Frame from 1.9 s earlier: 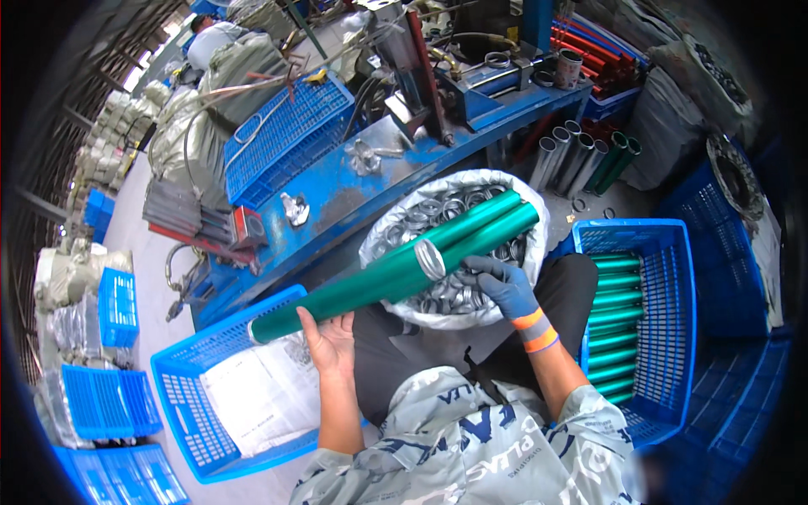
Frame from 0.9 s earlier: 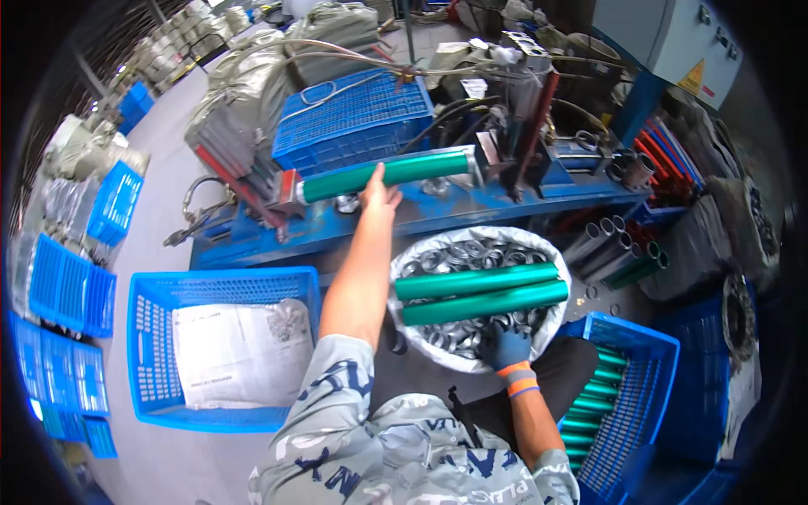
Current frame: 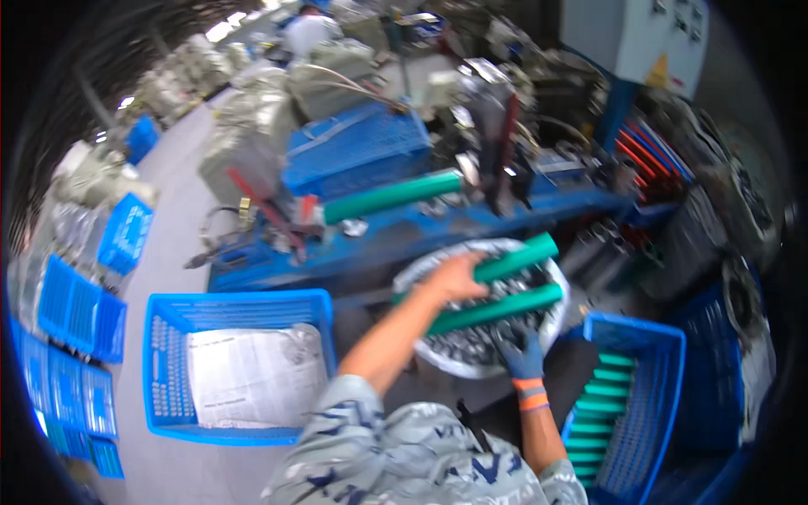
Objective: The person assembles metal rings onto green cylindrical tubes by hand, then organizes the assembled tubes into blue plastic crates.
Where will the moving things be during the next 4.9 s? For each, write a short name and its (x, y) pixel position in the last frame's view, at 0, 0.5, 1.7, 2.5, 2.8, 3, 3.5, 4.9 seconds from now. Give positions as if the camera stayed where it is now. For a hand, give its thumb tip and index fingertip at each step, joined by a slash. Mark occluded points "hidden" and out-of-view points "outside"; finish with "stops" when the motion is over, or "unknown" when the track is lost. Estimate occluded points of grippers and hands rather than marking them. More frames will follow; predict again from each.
green tube: (477, 271) (400, 320) (392, 354) (410, 355) (417, 356) (382, 349) (338, 371) (334, 348)
metal ring: (495, 328) (504, 332) (472, 331) (473, 324) (478, 326) (500, 310) (458, 343) (556, 297)
left hand: (475, 289)/(474, 256) (396, 350)/(398, 305) (382, 370)/(392, 336) (410, 389)/(409, 346) (417, 395)/(414, 351) (401, 396)/(398, 356) (404, 402)/(396, 356) (393, 376)/(380, 333)
right hand: (504, 340)/(507, 328) (531, 333)/(505, 307) (480, 343)/(479, 320) (466, 357)/(495, 278) (477, 357)/(496, 273) (495, 345)/(498, 280) (487, 336)/(445, 320) (571, 292)/(560, 284)

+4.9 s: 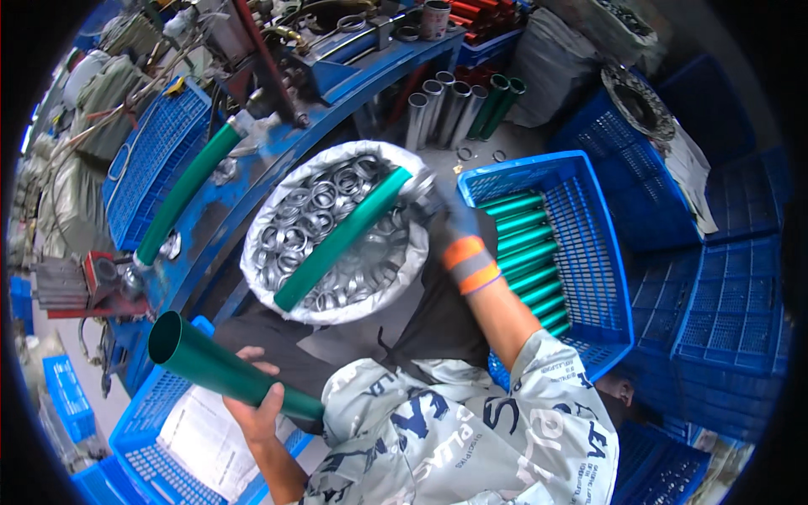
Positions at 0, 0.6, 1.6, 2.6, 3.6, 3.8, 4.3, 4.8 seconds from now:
green tube: (234, 375) (244, 357) (267, 346) (278, 348) (248, 356) (247, 358) (247, 364) (241, 370)
metal ring: hidden hidden (339, 279) (289, 293) (172, 412) (176, 418) (177, 426) (168, 440)
metal ring: hidden hidden hidden hidden (340, 278) (338, 278) (332, 290) (316, 299)
left hand: (281, 389)/(244, 350) (290, 372)/(261, 347) (283, 381)/(258, 355) (295, 396)/(273, 359) (205, 381)/(213, 361) (203, 389)/(209, 366) (203, 396)/(210, 371) (208, 398)/(213, 374)
right hand: (436, 177)/(420, 173) (403, 183)/(407, 174) (367, 272)/(325, 272) (347, 285)/(341, 272) (371, 267)/(330, 267) (370, 265)/(329, 263) (366, 276)/(327, 267) (329, 318)/(308, 278)

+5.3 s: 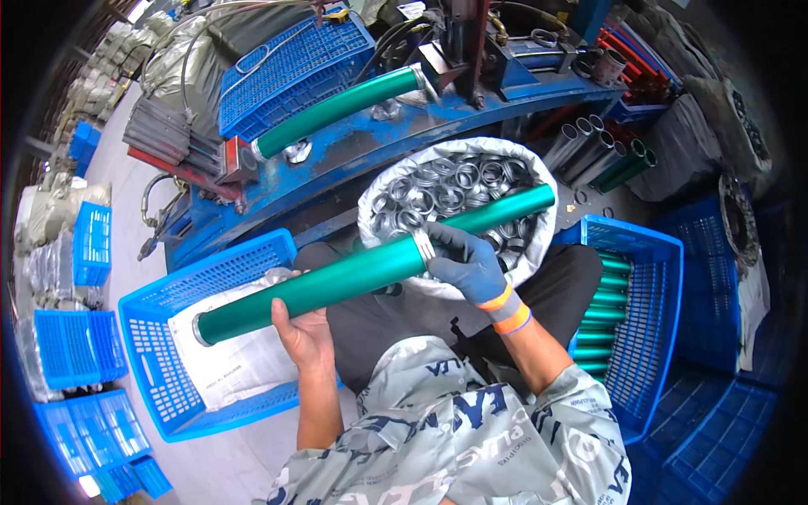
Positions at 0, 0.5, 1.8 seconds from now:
green tube with metal end rings: (336, 107) (336, 107) (320, 39)
green tube: (314, 289) (310, 285) (302, 220)
metal ring: (199, 330) (197, 319) (211, 271)
metal ring: (424, 249) (423, 250) (405, 172)
left hand: (274, 302)/(284, 277) (269, 300)/(272, 271) (283, 231)/(291, 220)
right hand: (429, 265)/(424, 230) (425, 272)/(424, 225) (387, 98)/(396, 56)

